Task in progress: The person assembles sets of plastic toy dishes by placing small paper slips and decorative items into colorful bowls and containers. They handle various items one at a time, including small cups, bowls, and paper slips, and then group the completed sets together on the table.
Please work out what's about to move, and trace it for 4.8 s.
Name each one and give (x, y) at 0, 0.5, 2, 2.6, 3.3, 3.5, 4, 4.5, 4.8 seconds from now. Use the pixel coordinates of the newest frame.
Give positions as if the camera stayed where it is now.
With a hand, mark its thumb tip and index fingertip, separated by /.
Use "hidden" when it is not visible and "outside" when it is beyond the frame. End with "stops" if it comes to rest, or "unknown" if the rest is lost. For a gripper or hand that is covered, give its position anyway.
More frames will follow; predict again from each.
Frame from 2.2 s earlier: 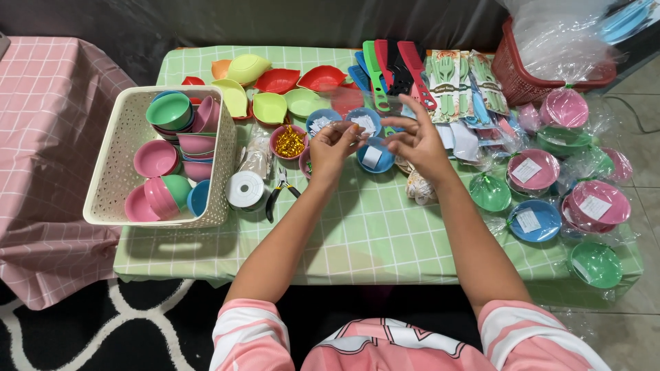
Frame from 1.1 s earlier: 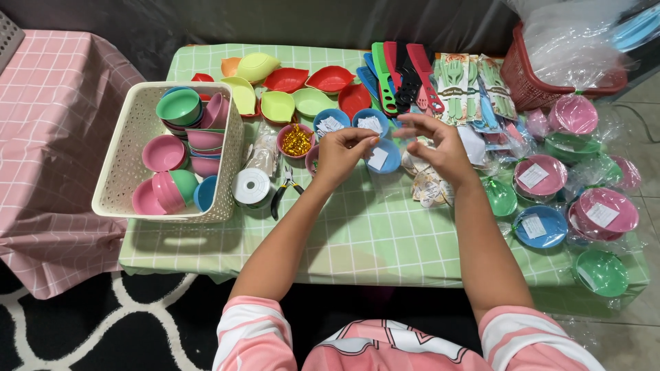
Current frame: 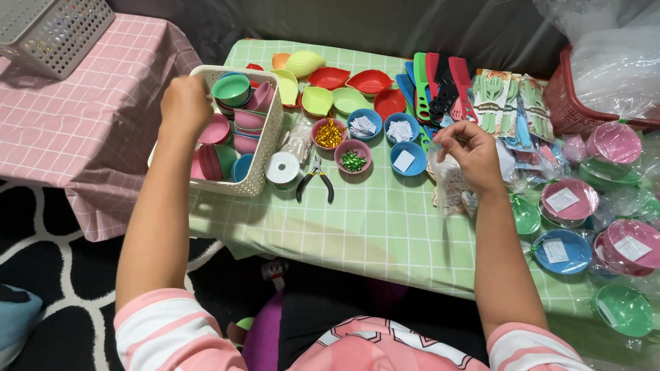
clear plastic bag: (445, 177) (444, 178) (421, 163) (416, 166) (423, 170) (426, 172) (420, 169) stops
small pink bowl: (213, 129) (215, 127) (431, 122) (423, 127) (424, 130) stops
left hand: (206, 102)/(204, 96) (200, 117)/(204, 108) (406, 123)/(405, 91) (405, 140)/(405, 106) (407, 139)/(407, 118) (408, 137)/(408, 120) (409, 148)/(408, 123) (408, 141)/(412, 123) (404, 134)/(410, 114)
right hand: (440, 137)/(443, 138) (436, 139)/(439, 140) (420, 152)/(424, 151) (428, 142)/(435, 146) (430, 138)/(441, 128) (431, 135)/(442, 115) (433, 134)/(439, 113) (439, 131)/(437, 116) (439, 132)/(437, 116)

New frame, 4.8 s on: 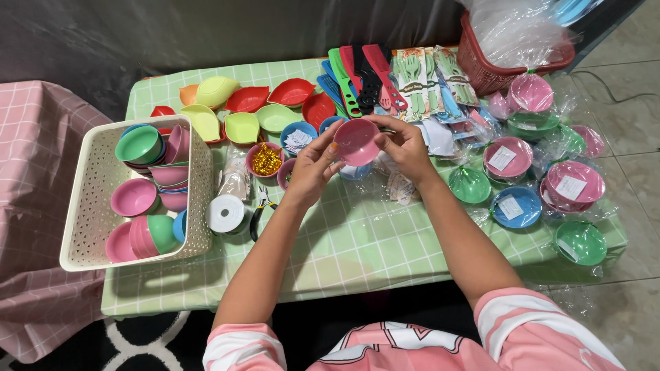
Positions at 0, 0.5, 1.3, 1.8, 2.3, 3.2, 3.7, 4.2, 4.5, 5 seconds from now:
clear plastic bag: (363, 173) (311, 138) (342, 161) (353, 175) (349, 174) (353, 179) (352, 182) (358, 182) (363, 185) (372, 186)
small pink bowl: (357, 142) (283, 99) (321, 131) (341, 145) (343, 149) (341, 146) (339, 149) (343, 150) (345, 157) (351, 159)
white paper slip: hidden hidden (389, 130) (363, 112) (336, 133) (341, 150) (342, 153) (346, 153) (349, 159) (355, 162)
left hand: (337, 144)/(338, 121) (256, 116)/(255, 98) (297, 134)/(300, 115) (321, 144)/(325, 124) (326, 145)/(330, 126) (318, 141)/(324, 129) (314, 143)/(319, 139) (317, 147)/(319, 144) (319, 151)/(318, 153) (325, 154)/(323, 160)
right hand: (371, 133)/(364, 117) (362, 164)/(353, 164) (375, 140)/(380, 131) (369, 114)/(366, 92) (341, 129)/(338, 118) (352, 130)/(342, 118) (351, 128)/(341, 120) (353, 126)/(352, 123) (361, 124)/(356, 133) (358, 122)/(356, 130)

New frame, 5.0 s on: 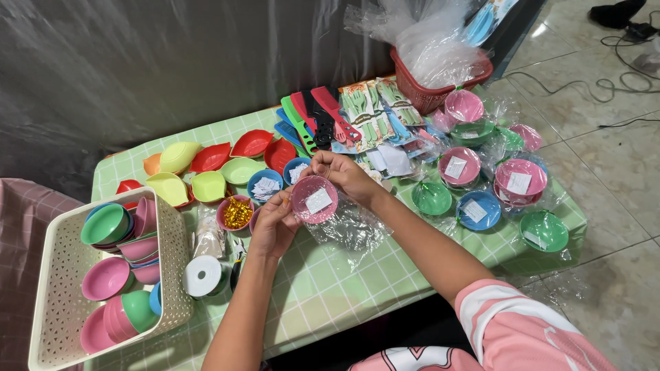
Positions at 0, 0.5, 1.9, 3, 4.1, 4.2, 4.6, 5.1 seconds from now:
clear plastic bag: (340, 221) (335, 222) (306, 228) (305, 208) (296, 219) (296, 220) (292, 218) (297, 196)
small pink bowl: (315, 199) (311, 200) (303, 210) (305, 204) (298, 231) (297, 232) (292, 231) (289, 211)
white paper slip: (319, 201) (315, 202) (302, 212) (304, 204) (297, 230) (295, 232) (289, 230) hidden
left hand: (290, 198)/(290, 204) (284, 193)/(283, 195) (281, 190)/(277, 193) (290, 190)/(288, 175) (289, 191)/(290, 184) (290, 192)/(290, 183) (288, 192)/(285, 182) (318, 204)/(277, 170)
right hand: (312, 165)/(313, 172) (306, 166)/(306, 172) (303, 177)/(299, 181) (303, 181)/(304, 183) (294, 200)/(291, 189) (294, 202)/(291, 194) (295, 209)/(301, 198) (301, 186)/(310, 184)

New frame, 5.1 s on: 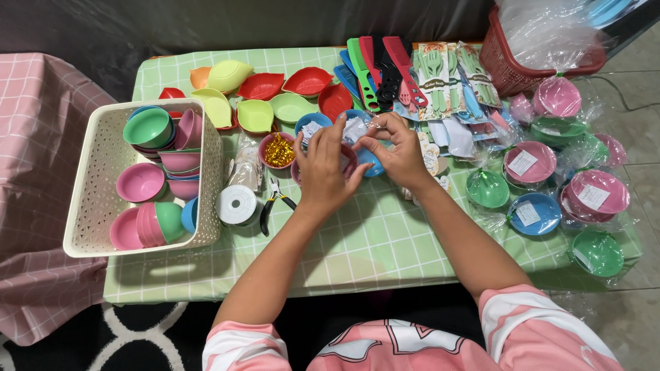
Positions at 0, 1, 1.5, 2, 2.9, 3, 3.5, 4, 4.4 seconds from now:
clear plastic bag: (353, 149) (367, 151) (344, 136) (347, 137) (346, 150) (346, 152) (348, 160) (346, 169) (350, 156)
small pink bowl: (340, 163) (348, 164) (334, 150) (346, 146) (346, 156) (346, 158) (348, 171) (348, 179) (349, 164)
white paper slip: hidden hidden hidden (346, 147) (350, 160) (350, 162) (347, 174) (351, 181) (351, 168)
left hand: (371, 163)/(343, 115) (371, 169)/(356, 123) (363, 151)/(318, 111) (358, 150)/(309, 108) (352, 143)/(341, 133) (352, 145)/(340, 124) (358, 149)/(346, 131) (340, 141)/(319, 114) (352, 142)/(346, 139)
right hand: (360, 140)/(369, 139) (381, 131)/(383, 123) (387, 128)/(379, 89) (362, 139)/(358, 109) (357, 139)/(342, 137) (356, 139)/(339, 136) (357, 143)/(346, 150) (352, 149)/(340, 160) (357, 140)/(346, 144)

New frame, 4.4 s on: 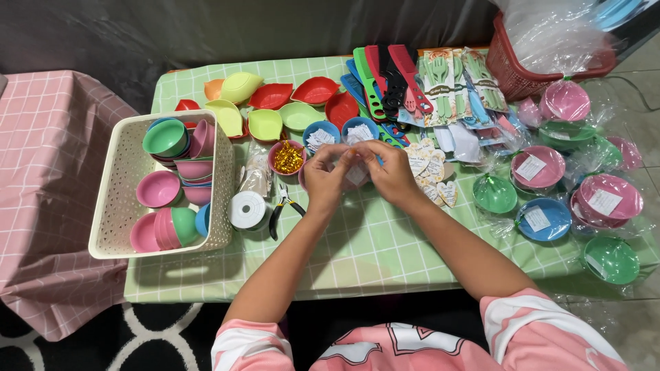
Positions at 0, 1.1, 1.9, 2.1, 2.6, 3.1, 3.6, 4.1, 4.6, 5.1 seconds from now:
clear plastic bag: (355, 163) (367, 157) (371, 153) (370, 156) (369, 159) (366, 151) (365, 148) (361, 151) (377, 145) (374, 168)
small pink bowl: (354, 171) (366, 170) (373, 166) (371, 169) (374, 174) (369, 175) hidden hidden hidden (376, 178)
white paper slip: (356, 174) (368, 177) (374, 175) (374, 178) hidden hidden hidden hidden hidden (379, 189)
left hand: (356, 150)/(351, 146) (375, 135)/(374, 130) (363, 138)/(351, 119) (366, 140)/(362, 135) (367, 142)/(362, 137) (367, 143)/(363, 135) (368, 145)/(362, 135) (367, 146)/(364, 137) (338, 146)/(333, 125) (256, 200)/(254, 190)
right hand: (361, 147)/(350, 151) (377, 144)/(369, 148) (376, 139)/(377, 152) (375, 141)/(373, 149) (371, 146)/(371, 148) (366, 150)/(373, 157) (363, 158)/(375, 163) (360, 165)/(369, 167) (378, 146)/(381, 156) (368, 151)/(368, 169)

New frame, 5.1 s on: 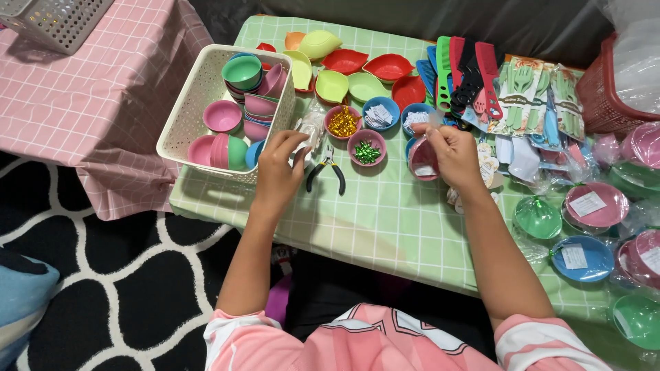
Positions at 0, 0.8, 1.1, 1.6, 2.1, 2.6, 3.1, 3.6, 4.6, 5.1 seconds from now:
clear plastic bag: (426, 149) (433, 141) (435, 139) (433, 140) (424, 146) (426, 145) (425, 144) (428, 141) (427, 135) (434, 144)
small pink bowl: (425, 160) (429, 154) (431, 151) (428, 152) (423, 156) (424, 155) (423, 155) (424, 153) (424, 143) (432, 150)
white paper slip: (424, 171) (427, 165) (428, 163) (426, 163) (422, 166) (423, 165) (422, 164) (424, 160) (420, 150) (433, 158)
left hand: (308, 147)/(308, 137) (226, 132)/(228, 125) (215, 138)/(208, 134) (297, 130)/(301, 129) (366, 156)/(367, 150) (357, 149)/(367, 141) (377, 132)/(379, 125) (423, 136)/(437, 123) (424, 125)/(433, 126) (430, 125)/(432, 127)
right hand: (426, 131)/(420, 148) (439, 122)/(430, 143) (440, 124)/(429, 145) (438, 123)/(427, 144) (427, 128)/(425, 149) (429, 129)/(430, 152) (424, 125)/(429, 152) (432, 126)/(426, 109) (443, 122)/(440, 91) (435, 121)/(438, 114)

